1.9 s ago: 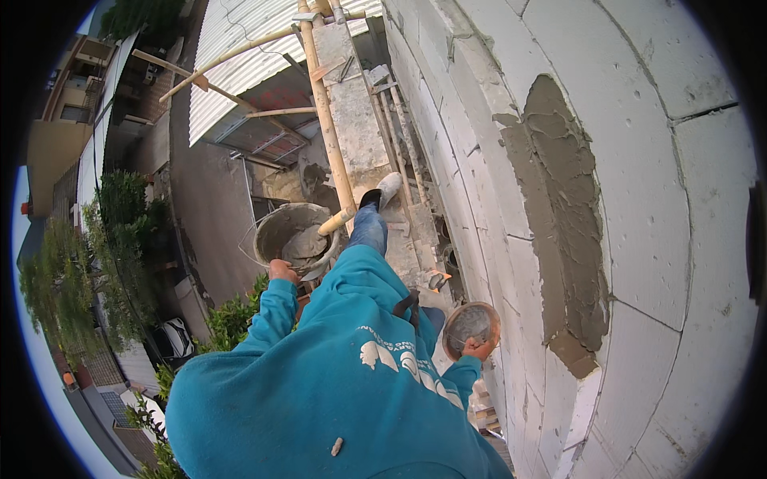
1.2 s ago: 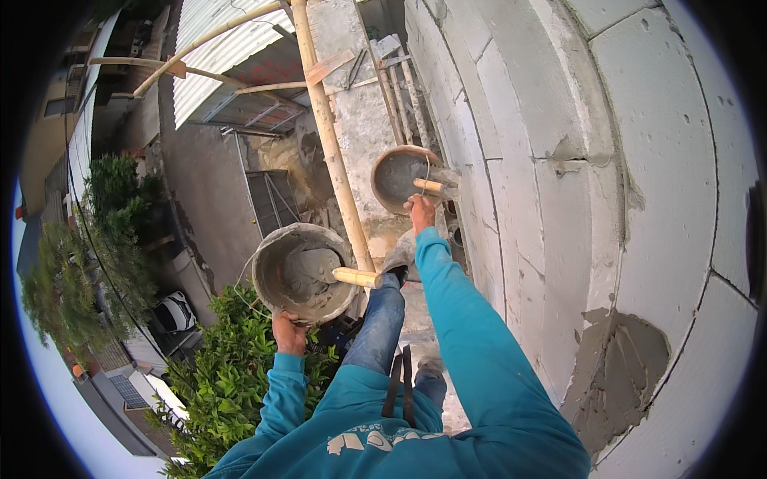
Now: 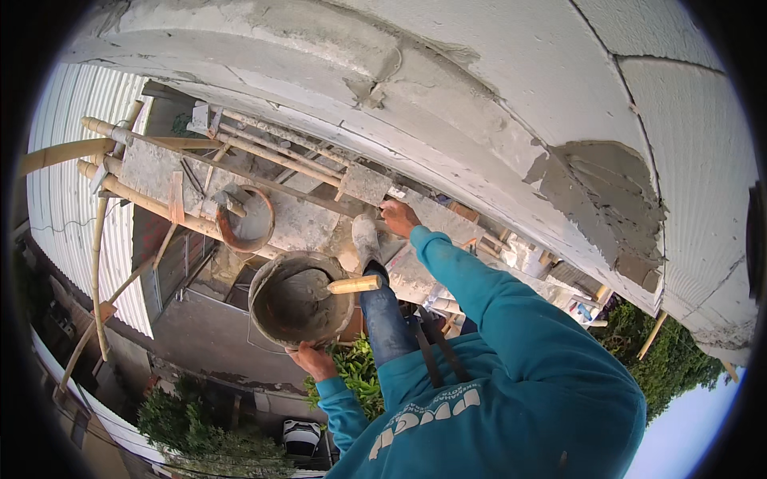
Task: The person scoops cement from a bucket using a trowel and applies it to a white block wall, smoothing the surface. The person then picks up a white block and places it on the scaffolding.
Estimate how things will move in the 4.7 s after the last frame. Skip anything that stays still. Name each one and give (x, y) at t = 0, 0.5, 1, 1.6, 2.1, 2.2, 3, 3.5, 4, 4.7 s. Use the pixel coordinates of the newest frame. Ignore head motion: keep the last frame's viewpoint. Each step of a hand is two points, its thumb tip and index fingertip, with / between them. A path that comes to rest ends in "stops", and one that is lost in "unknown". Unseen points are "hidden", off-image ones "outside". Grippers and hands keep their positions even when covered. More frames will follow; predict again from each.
grey cement bucket: (301, 299) (349, 240) (457, 253) (495, 269) (479, 276) (480, 279) (500, 289) (500, 289) (500, 289) hidden
left hand: (307, 341)/(287, 330) (336, 286)/(319, 266) (427, 272)/(406, 238) (455, 277)/(455, 245) (409, 292)/(389, 264) (424, 288)/(406, 260) (597, 268)/(598, 250) (690, 317)/(693, 296) (701, 346)/(711, 333) (712, 317)/(724, 315)
right hand: (382, 212)/(379, 207) (397, 271)/(394, 261) (481, 255)/(463, 261) (503, 285)/(494, 281) (480, 271)/(477, 270) (483, 277)/(479, 276) (485, 338)/(482, 335) (522, 371)/(520, 367) (530, 373)/(525, 370) (587, 368)/(585, 364)

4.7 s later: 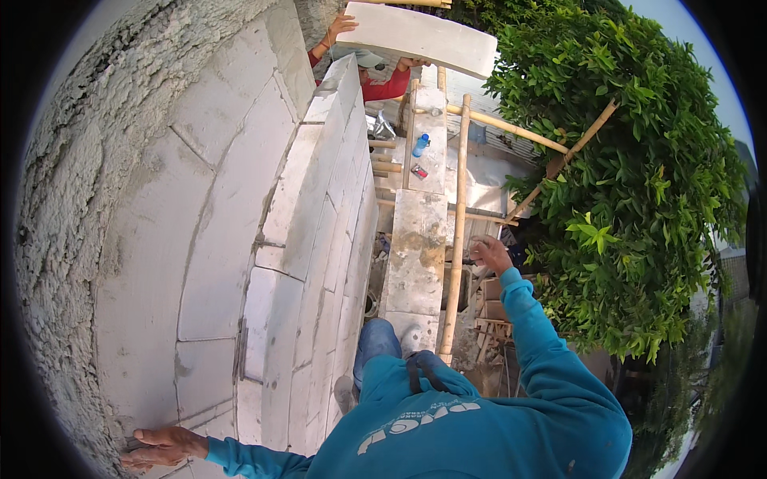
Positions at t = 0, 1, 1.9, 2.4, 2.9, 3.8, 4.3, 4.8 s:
white block: (417, 40) (414, 55) (434, 111) (491, 275) (471, 357) (469, 319) (467, 322) (492, 322)
right hand: (477, 245)/(474, 239) (433, 49)/(447, 40) (445, 153)/(465, 137) (478, 309)/(504, 299) (448, 376)/(475, 380) (447, 343)/(475, 337) (447, 302)/(475, 295) (475, 314)/(501, 326)

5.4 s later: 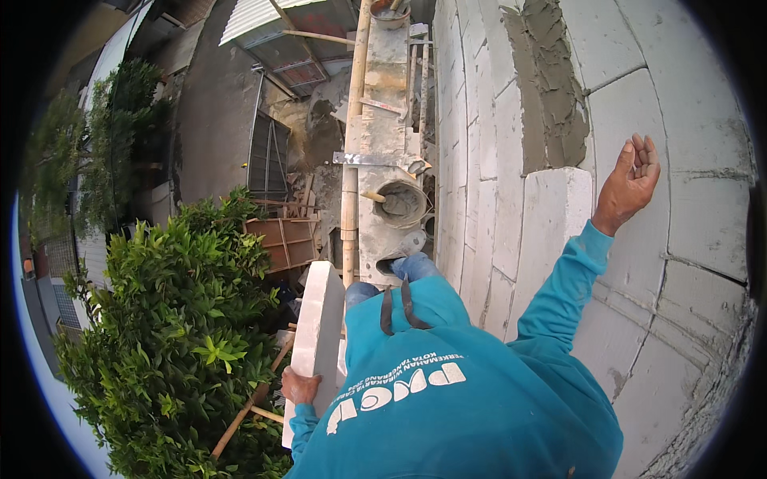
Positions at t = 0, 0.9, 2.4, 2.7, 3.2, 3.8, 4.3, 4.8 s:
white block: (314, 347) (318, 219) (331, 43) (334, 17) (340, 12) (329, 19) (337, 11) (320, 42)
left hand: (320, 377)/(294, 371) (320, 247)/(295, 245) (352, 65)/(326, 79) (365, 41)/(341, 52) (357, 23)/(338, 26) (335, 9)/(319, 10) (369, 8)/(362, 23) (376, 6)/(386, 21)
right hand: (628, 147)/(644, 140) (655, 42)/(667, 54) outside outside (365, 13)/(337, 22) outside outside/(318, 0) (323, 34)/(299, 41)

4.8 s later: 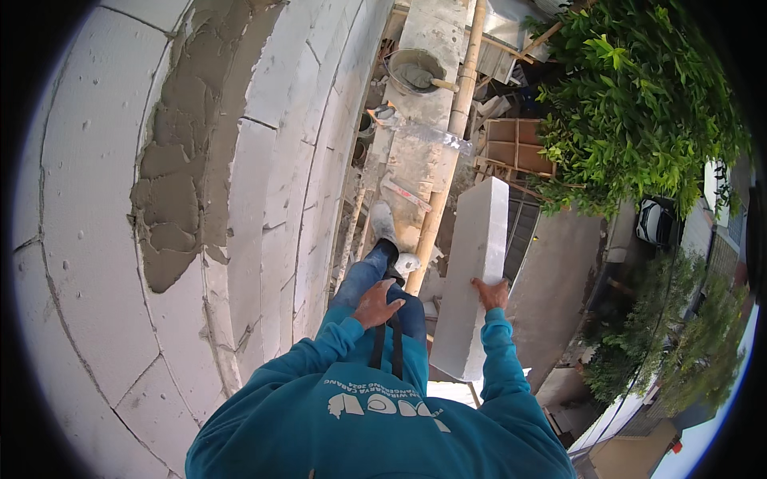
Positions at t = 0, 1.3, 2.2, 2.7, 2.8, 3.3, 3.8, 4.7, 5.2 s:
grey cement bucket: (415, 72) (415, 72) (415, 72) (415, 72) (417, 78) (427, 90) (425, 93) (409, 79) (411, 89)
wooden-handled trowel: (431, 81) (431, 81) (431, 81) (419, 87) (423, 92) (453, 92) (438, 105) (433, 98) (425, 151)
white block: (471, 281) (409, 170) (400, 161) stops
left hand: (402, 303)/(392, 279) (372, 193)/(368, 197) (357, 187)/(347, 188) (375, 97)/(356, 89) (394, 87)/(377, 83) (410, 96)/(409, 90) (409, 101)/(407, 93) (402, 85)/(396, 81) (389, 80)/(382, 76)
right hand: (473, 281)/(499, 283) (431, 158)/(429, 162) (455, 100)/(463, 93) (432, 98)/(433, 91) (433, 106)/(435, 100) (464, 117)/(462, 101) (453, 117)/(447, 105) (442, 126)/(446, 112) (441, 184)/(445, 170)

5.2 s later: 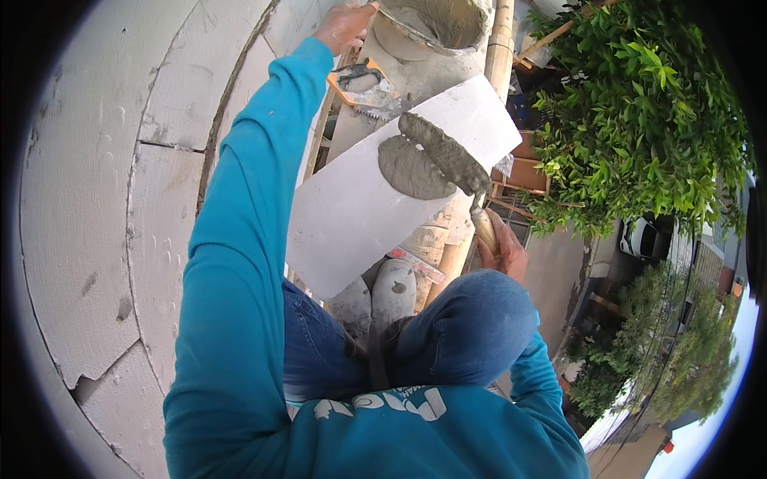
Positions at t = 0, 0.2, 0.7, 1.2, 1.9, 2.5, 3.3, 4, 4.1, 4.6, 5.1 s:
grey cement bucket: (431, 22) (427, 33) (427, 33) (427, 33) (427, 33) (427, 33) (450, 39) (449, 33) (440, 23) (437, 29) (437, 29)
wooden-handled trowel: (455, 165) (481, 182) (375, 240) (427, 203) (502, 146) (498, 32) (466, 35) (453, 48) (465, 36) (504, 128) (518, 156)
left hand: (379, 11)/(363, 11) (324, 31)/(306, 19) (252, 240)/(273, 243) (267, 241)/(287, 239) (262, 241)/(279, 243) (252, 228)/(251, 228) (415, 44)/(405, 31) (420, 32)/(395, 26) (412, 29)/(386, 24) (367, 31)/(350, 30) (223, 166)/(225, 157)
right hand: (480, 241)/(492, 212) (504, 239)/(504, 231) (427, 272)/(430, 260) (483, 246)/(486, 226) (516, 193)/(523, 185) (538, 77)/(545, 62) (506, 31)/(507, 30) (472, 95)/(473, 93) (482, 90)/(484, 90) (536, 186)/(544, 166) (523, 192)/(515, 201)

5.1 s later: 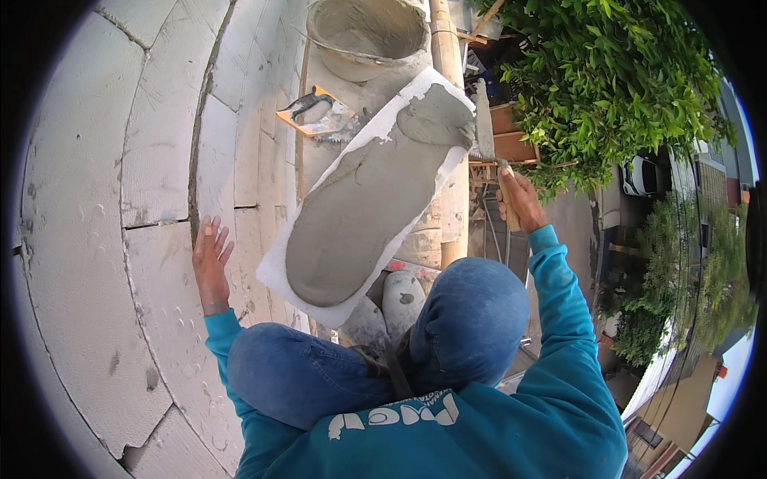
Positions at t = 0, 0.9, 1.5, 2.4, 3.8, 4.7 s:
wooden-handled trowel: (484, 138) (473, 127) (462, 116) (346, 250) (438, 209) (487, 142)
white block: (366, 201) (369, 201) (364, 204) (358, 214) (367, 217) (370, 201)
left hand: (207, 228)/(208, 218) (282, 293)/(279, 281) (284, 293)/(282, 281) (276, 292)/(287, 280) (269, 288)/(287, 277) (266, 295)/(279, 282)
right hand: (502, 171)/(498, 182) (503, 159)/(511, 149) (496, 135)/(499, 150) (400, 260)/(411, 258) (484, 252)/(488, 228) (513, 172)/(511, 184)

